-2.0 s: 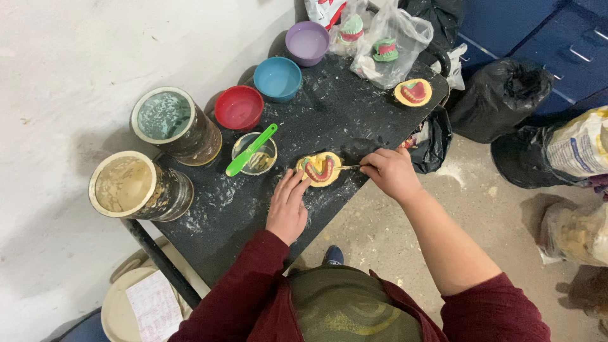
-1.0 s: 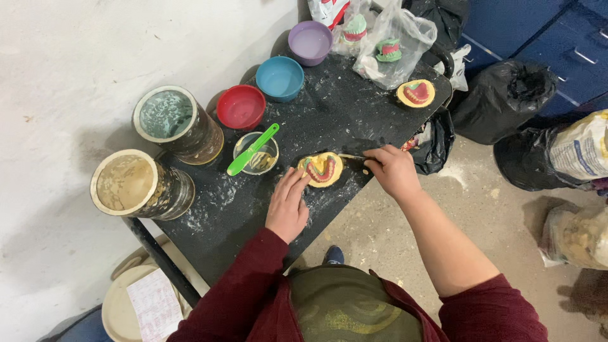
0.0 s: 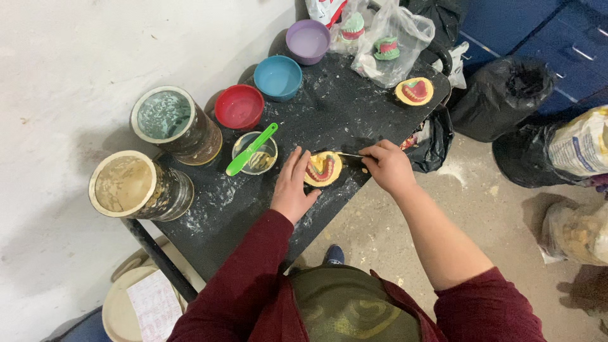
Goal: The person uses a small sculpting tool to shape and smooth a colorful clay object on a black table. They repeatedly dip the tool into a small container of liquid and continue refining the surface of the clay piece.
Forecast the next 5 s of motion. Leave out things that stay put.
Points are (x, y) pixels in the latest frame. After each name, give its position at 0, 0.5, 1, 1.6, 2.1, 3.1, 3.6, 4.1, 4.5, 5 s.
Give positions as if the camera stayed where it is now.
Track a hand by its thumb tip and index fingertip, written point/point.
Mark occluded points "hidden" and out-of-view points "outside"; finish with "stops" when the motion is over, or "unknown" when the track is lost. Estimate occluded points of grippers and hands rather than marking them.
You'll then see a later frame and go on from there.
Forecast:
small metal sculpting tool: (357, 156) (356, 158) (358, 170) (354, 184) (275, 161) (356, 161) (354, 165) (351, 183) (341, 180) (284, 155)
left hand: (316, 191)/(307, 150) (316, 191)/(310, 145) (317, 190)/(309, 144) (316, 195)/(307, 151) (276, 170)/(248, 121) (310, 190)/(307, 158) (315, 194)/(304, 148) (318, 189)/(308, 143) (305, 191)/(293, 148) (273, 165)/(246, 120)
right hand: (364, 159)/(363, 153) (364, 161)/(362, 156) (367, 173)/(363, 167) (362, 186)/(362, 183) (288, 163)/(282, 157) (361, 167)/(362, 160) (366, 169)/(360, 164) (362, 191)/(356, 184) (345, 185)/(341, 178) (300, 165)/(293, 160)

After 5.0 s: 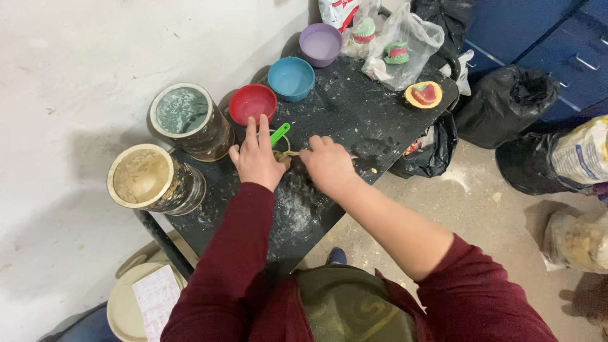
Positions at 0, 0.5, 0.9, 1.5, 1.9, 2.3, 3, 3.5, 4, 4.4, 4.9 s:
small metal sculpting tool: (297, 153) (361, 163) (355, 160) (353, 175) (358, 173) (361, 165) (301, 148) (289, 143) (361, 136) (354, 150) (358, 169)
left hand: (286, 163)/(263, 117) (322, 191)/(309, 148) (317, 199)/(308, 160) (319, 208)/(311, 169) (320, 210)/(311, 171) (319, 210)/(309, 171) (293, 172)/(260, 121) (289, 161)/(258, 119) (296, 169)/(262, 121) (328, 190)/(314, 149) (326, 186)/(314, 145)
right hand: (313, 163)/(307, 158) (364, 171)/(357, 173) (359, 167)/(357, 167) (361, 178)/(359, 173) (367, 174)/(363, 170) (371, 171)/(368, 166) (311, 151)/(308, 147) (303, 146)/(302, 147) (368, 143)/(367, 137) (362, 155)/(359, 149) (369, 175)/(366, 169)

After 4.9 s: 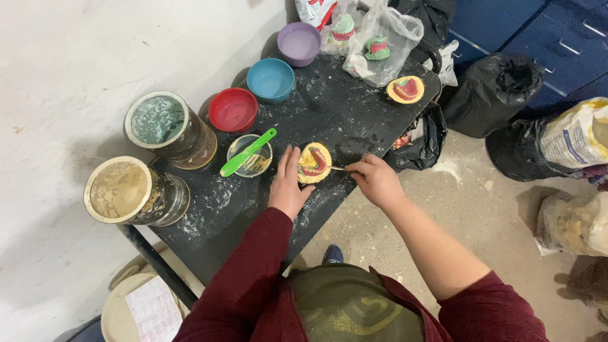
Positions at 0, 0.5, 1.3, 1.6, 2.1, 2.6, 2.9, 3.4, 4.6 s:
small metal sculpting tool: (343, 169) (342, 183) (296, 168) (272, 163) (342, 146) (341, 150) (337, 157) (337, 178) (343, 170)
left hand: (311, 188)/(296, 147) (321, 189)/(307, 153) (273, 178)/(241, 132) (270, 167)/(239, 128) (310, 192)/(298, 155) (331, 209)/(295, 156) (324, 219)/(294, 167) (322, 212)/(306, 171) (318, 211)/(310, 178)
right hand: (354, 174)/(350, 168) (349, 189)/(346, 182) (304, 173)/(301, 169) (290, 175)/(284, 167) (345, 155)/(339, 162) (344, 155)/(337, 164) (342, 159)/(341, 162) (346, 178)/(342, 175) (351, 171)/(347, 168)

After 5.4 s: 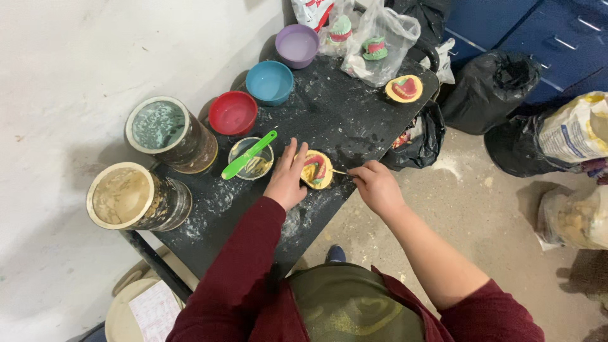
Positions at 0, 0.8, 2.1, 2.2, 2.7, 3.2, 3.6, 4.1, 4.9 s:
small metal sculpting tool: (346, 173) (350, 184) (327, 186) (332, 183) (333, 186) (339, 185) (340, 186) (314, 180) (269, 170)
left hand: (304, 190)/(305, 144) (324, 189)/(301, 150) (304, 218)/(288, 180) (303, 216)/(286, 179) (303, 217)/(286, 179) (305, 214)/(289, 176) (301, 206)/(286, 169) (260, 188)/(237, 135) (260, 180)/(233, 135)
right hand: (356, 179)/(351, 172) (356, 192)/(354, 186) (341, 195)/(332, 188) (345, 190)/(336, 184) (345, 194)/(338, 186) (352, 192)/(347, 186) (354, 193)/(348, 188) (281, 147)/(275, 148) (276, 166)/(278, 166)

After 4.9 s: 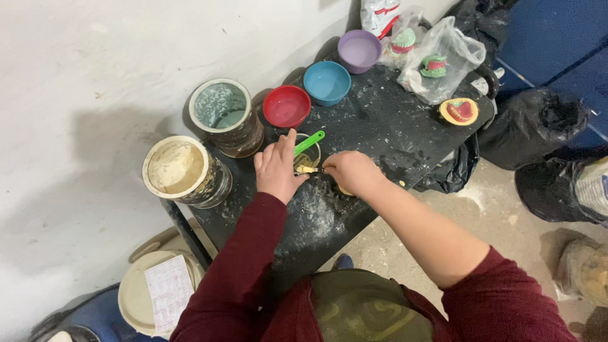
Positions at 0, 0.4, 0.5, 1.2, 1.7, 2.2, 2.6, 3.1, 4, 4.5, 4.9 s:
yellow plaster mould with pink lower denture: (347, 188) (347, 188) (347, 188) (363, 178) (367, 181) (368, 180) (368, 179) (370, 179) stops
small metal sculpting tool: (317, 170) (383, 183) (382, 186) (374, 189) (380, 189) (380, 193) (380, 193) (382, 189) stops
left hand: (306, 178)/(291, 130) (318, 188)/(310, 147) (328, 194)/(325, 158) (353, 200)/(349, 158) (359, 209)/(354, 165) (353, 215)/(348, 172) (357, 209)/(350, 166) stops
right hand: (326, 167)/(326, 168) (390, 195)/(387, 185) (392, 204)/(388, 190) (382, 210)/(378, 194) (393, 208)/(384, 193) (392, 208)/(384, 197) (393, 207)/(385, 197) (392, 202)/(385, 190) (396, 201)/(391, 188) (391, 199)/(386, 188) (388, 200)/(385, 188)

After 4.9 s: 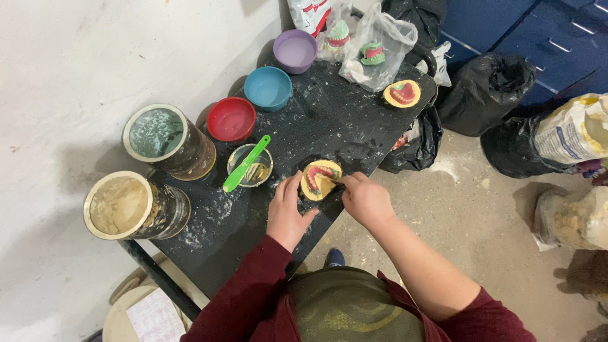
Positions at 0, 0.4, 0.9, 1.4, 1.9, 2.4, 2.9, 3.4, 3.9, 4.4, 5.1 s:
yellow plaster mould with pink lower denture: (321, 180) (321, 180) (321, 181) (308, 191) (308, 191) (308, 191) (320, 180) stops
small metal sculpting tool: (338, 181) (337, 184) (340, 184) (304, 181) (266, 178) (343, 182) (336, 187) stops
left hand: (315, 211)/(300, 171) (312, 213)/(297, 173) (312, 210)/(297, 173) (262, 194)/(238, 152) (258, 190)/(233, 150) (288, 198)/(277, 164) (310, 217)/(308, 200) stops
right hand: (346, 195)/(342, 184) (346, 195)/(342, 185) (352, 195)/(346, 184) (273, 161)/(273, 165) (270, 174)/(279, 172) (354, 194)/(349, 183) (350, 200)/(342, 189) (351, 201)/(344, 190) (346, 196)/(340, 185) stops

